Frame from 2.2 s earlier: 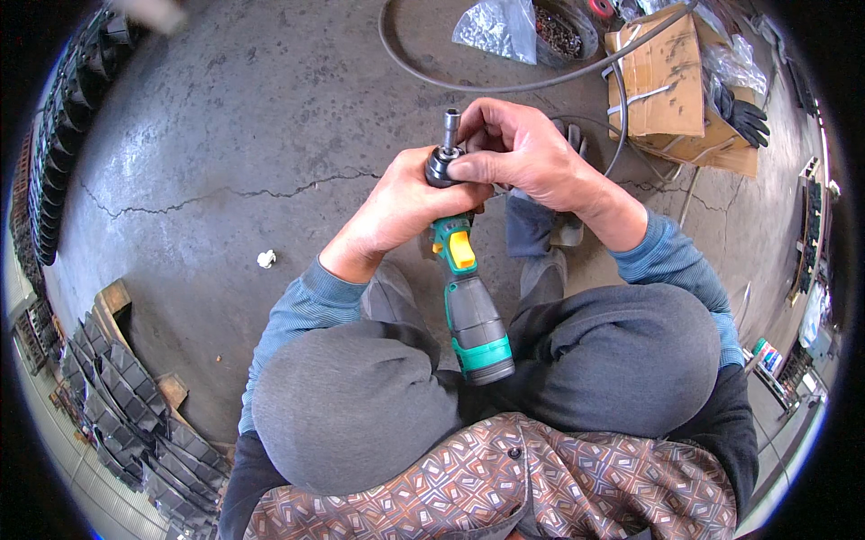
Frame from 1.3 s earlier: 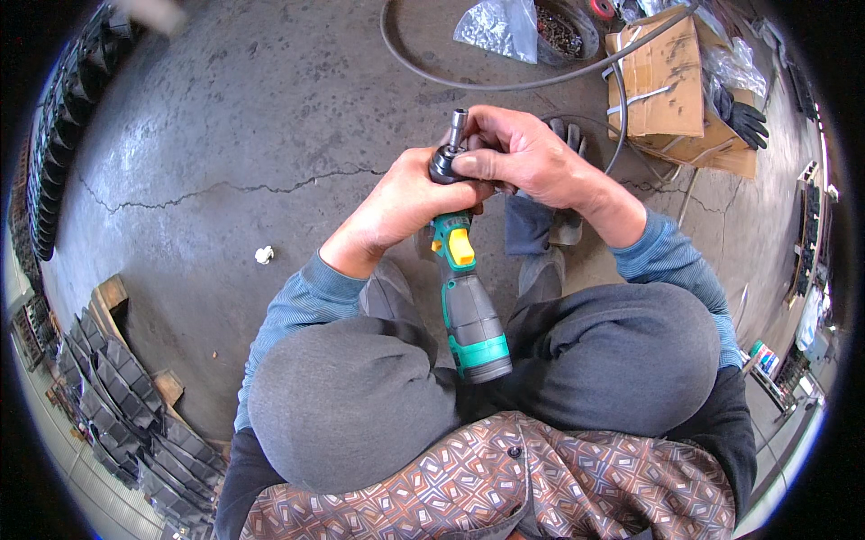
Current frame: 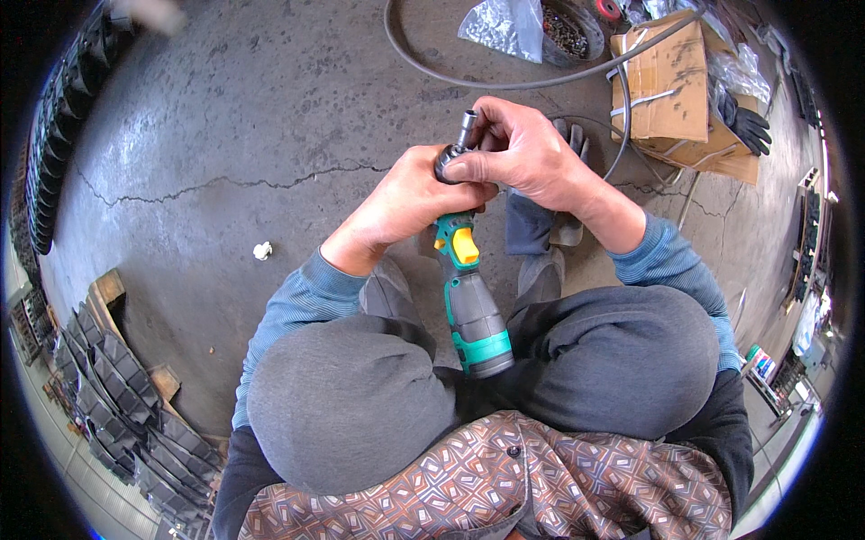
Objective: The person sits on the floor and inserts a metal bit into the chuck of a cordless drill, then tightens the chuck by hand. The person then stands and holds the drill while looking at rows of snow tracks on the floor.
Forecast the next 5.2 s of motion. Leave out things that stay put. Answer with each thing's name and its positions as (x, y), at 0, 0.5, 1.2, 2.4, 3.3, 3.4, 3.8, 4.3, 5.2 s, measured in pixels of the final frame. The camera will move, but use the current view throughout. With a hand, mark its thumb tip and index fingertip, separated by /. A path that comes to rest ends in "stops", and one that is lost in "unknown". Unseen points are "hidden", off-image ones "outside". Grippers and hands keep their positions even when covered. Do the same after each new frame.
teal and black cordless drill: (461, 251) (462, 244) (456, 158) (464, 238) (467, 240) stops
metal socket bit: (466, 128) (458, 123) (348, 84) (498, 137) (481, 127) (479, 125) (472, 119) (475, 124) (478, 126)
left hand: (484, 195)/(484, 191) (483, 185)/(474, 180) (435, 115)/(422, 72) (479, 206)/(462, 189) (475, 211)/(457, 190) (476, 208)/(459, 189) (474, 202)/(464, 179) (468, 219)/(461, 185) (472, 216)/(463, 174)
right hand: (451, 165)/(462, 149) (459, 121)/(473, 145) (462, 154)/(444, 169) (472, 190)/(463, 159) (478, 187)/(448, 111) (466, 184)/(445, 113) (454, 185)/(439, 118) (473, 143)/(465, 118) (455, 206)/(445, 119)

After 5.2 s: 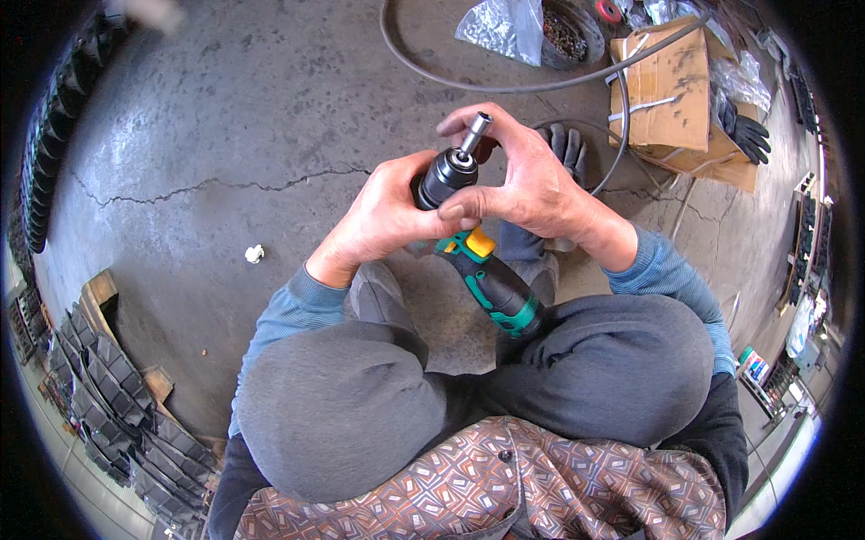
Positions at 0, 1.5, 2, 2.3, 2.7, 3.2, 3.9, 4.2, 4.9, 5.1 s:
teal and black cordless drill: (465, 248) (468, 243) (468, 242) (470, 237) (467, 233) (467, 244) (462, 197) (430, 170) (433, 188) (435, 188)
metal socket bit: (474, 132) (469, 123) (464, 123) (464, 121) (456, 118) (455, 132) (437, 101) (396, 75) (368, 84) (369, 88)
left hand: (466, 225)/(458, 181) (471, 211)/(461, 181) (465, 209)/(457, 176) (467, 205)/(459, 174) (462, 201)/(457, 169) (468, 210)/(464, 172) (462, 158)/(441, 132) (425, 123)/(415, 127) (418, 100)/(423, 112) (413, 105)/(420, 114)
right hand: (449, 216)/(440, 125) (456, 200)/(434, 113) (447, 199)/(428, 105) (437, 192)/(434, 104) (442, 183)/(430, 111) (449, 196)/(423, 132) (451, 166)/(441, 93) (459, 201)/(449, 129) (453, 191)/(443, 124) (458, 197)/(445, 129)

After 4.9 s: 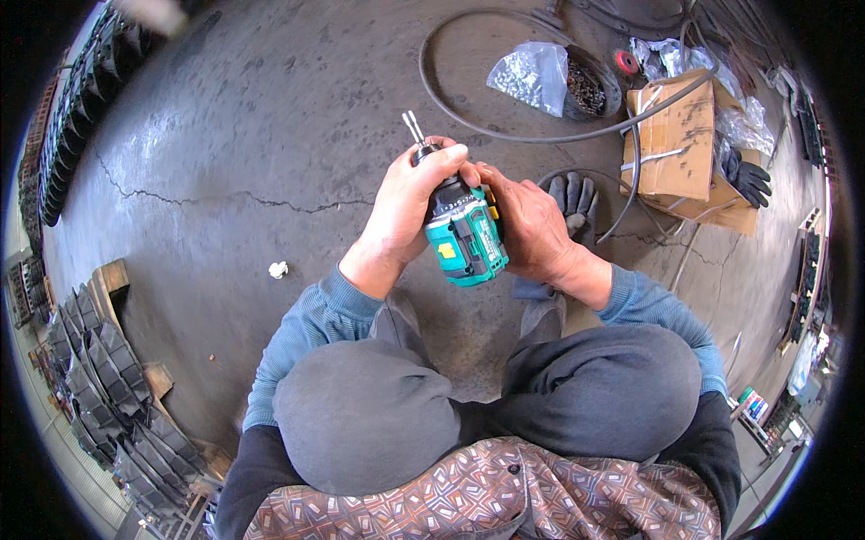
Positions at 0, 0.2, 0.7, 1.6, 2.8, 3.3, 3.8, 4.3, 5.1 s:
teal and black cordless drill: (462, 227) (463, 228) (466, 230) (473, 230) (496, 200) (496, 191) (512, 195) (509, 201) (512, 204)
metal socket bit: (412, 127) (411, 131) (410, 133) (401, 138) (376, 138) (381, 130) (405, 141) (391, 152) (391, 156)
left hand: (457, 148)/(459, 158) (452, 152)/(456, 159) (430, 137)/(458, 159) (443, 151)/(452, 163) (431, 117)/(443, 100) (441, 113)/(451, 95) (469, 171)/(460, 132) (473, 175)/(460, 135) (467, 185)/(460, 135)
right hand: (478, 230)/(475, 171) (481, 237)/(476, 175) (484, 244)/(475, 170) (471, 258)/(474, 160) (468, 242)/(455, 206) (467, 230)/(455, 205) (497, 218)/(473, 202) (491, 229)/(467, 205) (492, 230)/(469, 212)

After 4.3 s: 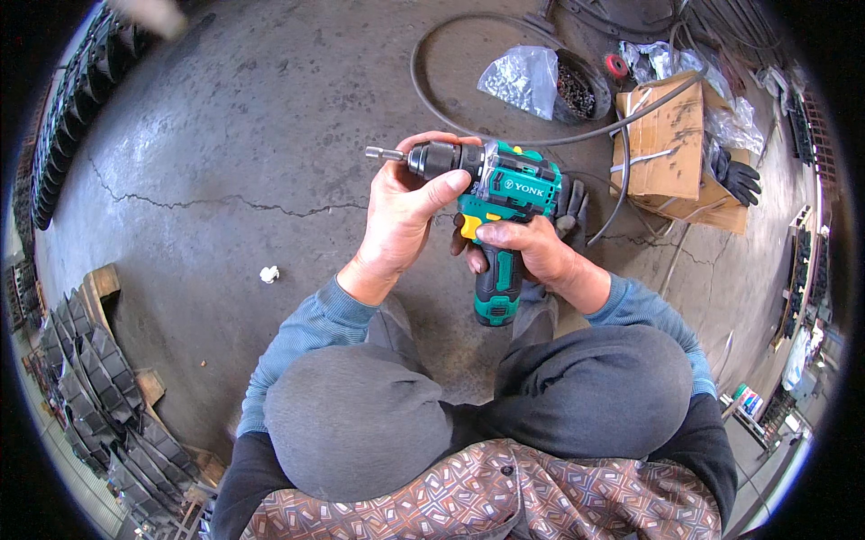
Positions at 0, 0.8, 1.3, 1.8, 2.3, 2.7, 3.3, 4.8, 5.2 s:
teal and black cordless drill: (501, 202) (505, 206) (503, 201) (497, 201) (493, 201) (510, 186) (531, 180) (533, 184) (539, 185)
metal socket bit: (384, 154) (384, 158) (386, 153) (387, 155) (388, 156) (429, 130) (451, 113) (437, 113) (437, 110)
left hand: (466, 177)/(453, 138) (460, 186)/(453, 137) (452, 170)/(451, 137) (445, 168)/(447, 138) (436, 162)/(450, 137) (423, 173)/(459, 181) (457, 199)/(484, 216) (456, 196)/(475, 203) (456, 199)/(476, 203)
right hand: (484, 230)/(460, 207) (484, 232)/(461, 214) (478, 228)/(466, 201) (476, 228)/(460, 188) (480, 229)/(462, 210) (503, 207)/(476, 190) (515, 203)/(498, 178) (521, 210)/(493, 195) (527, 212)/(496, 192)

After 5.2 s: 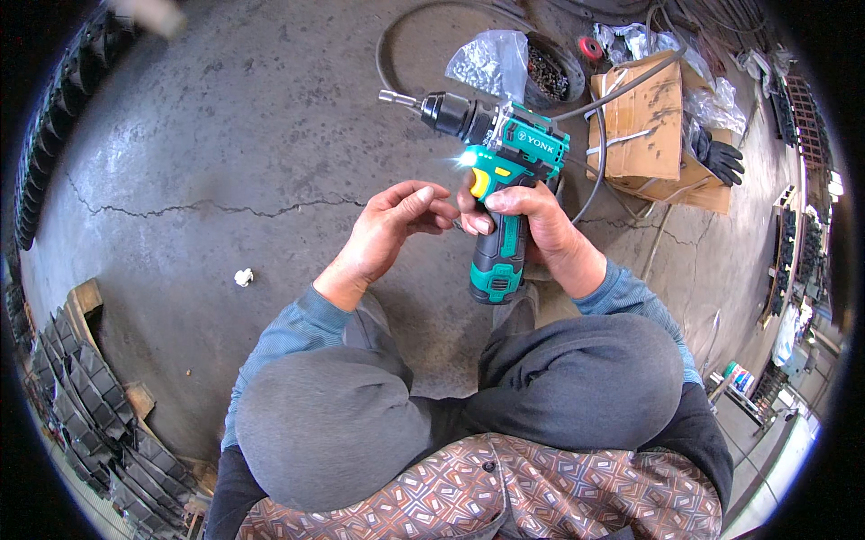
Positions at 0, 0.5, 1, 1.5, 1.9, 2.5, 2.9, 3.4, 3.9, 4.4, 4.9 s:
teal and black cordless drill: (508, 170) (498, 154) (480, 151) (482, 151) (484, 146) (491, 165) (500, 165) (500, 160) (496, 160) (494, 161) (489, 165)
metal socket bit: (397, 99) (419, 97) (395, 100) (390, 92) (396, 89) (405, 96) (411, 91) (415, 94) (412, 97) (411, 98) (408, 104)
left hand: (423, 189)/(445, 192) (491, 272)/(497, 228) (498, 267)/(496, 220) (499, 263)/(486, 219) (497, 261)/(486, 218) (493, 277)/(490, 228) (493, 280)/(491, 227) (491, 273)/(483, 235) stops
right hand: (496, 199)/(463, 180) (479, 188)/(467, 156) (459, 190)/(446, 161) (465, 175)/(450, 155) (472, 168)/(456, 153) (467, 197)/(454, 167) (472, 199)/(462, 176) (477, 197)/(461, 164) (474, 197)/(460, 163) (472, 197)/(458, 163) (469, 199)/(455, 169)

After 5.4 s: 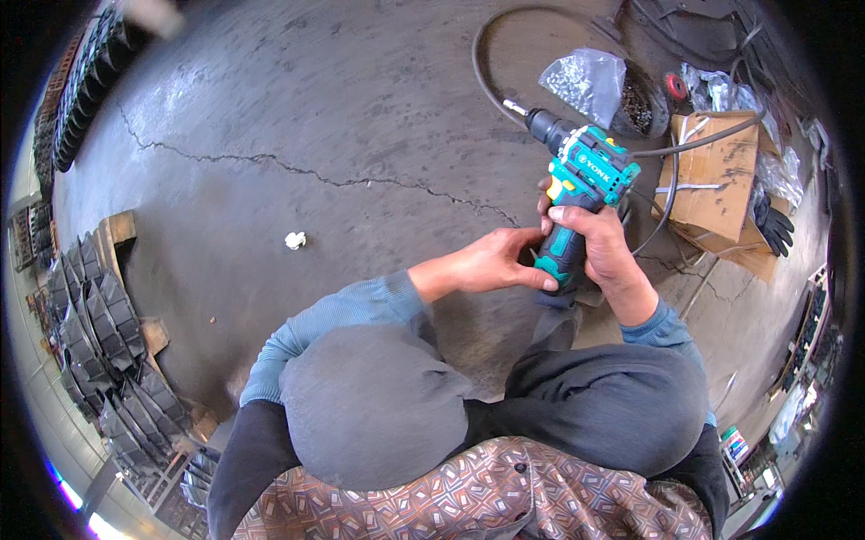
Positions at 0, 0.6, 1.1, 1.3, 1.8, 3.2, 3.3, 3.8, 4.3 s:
teal and black cordless drill: (578, 184) (575, 184) (597, 186) (619, 174) (706, 187) (638, 170) (661, 158) hidden hidden
metal socket bit: (515, 108) (516, 112) (540, 114) (560, 93) hidden (587, 88) (608, 63) hidden hidden
left hand: (551, 289)/(550, 252) (543, 273)/(545, 245) (409, 234)/(406, 224) (327, 260)/(328, 250) (529, 311)/(548, 286) (518, 241)/(526, 229) (505, 184)/(510, 169) unknown
right hand: (556, 213)/(545, 183) (551, 210)/(544, 183) (572, 205)/(564, 181) (595, 196)/(586, 168) (678, 191)/(676, 162) (611, 195)/(609, 160) (633, 187)/(633, 149) unknown

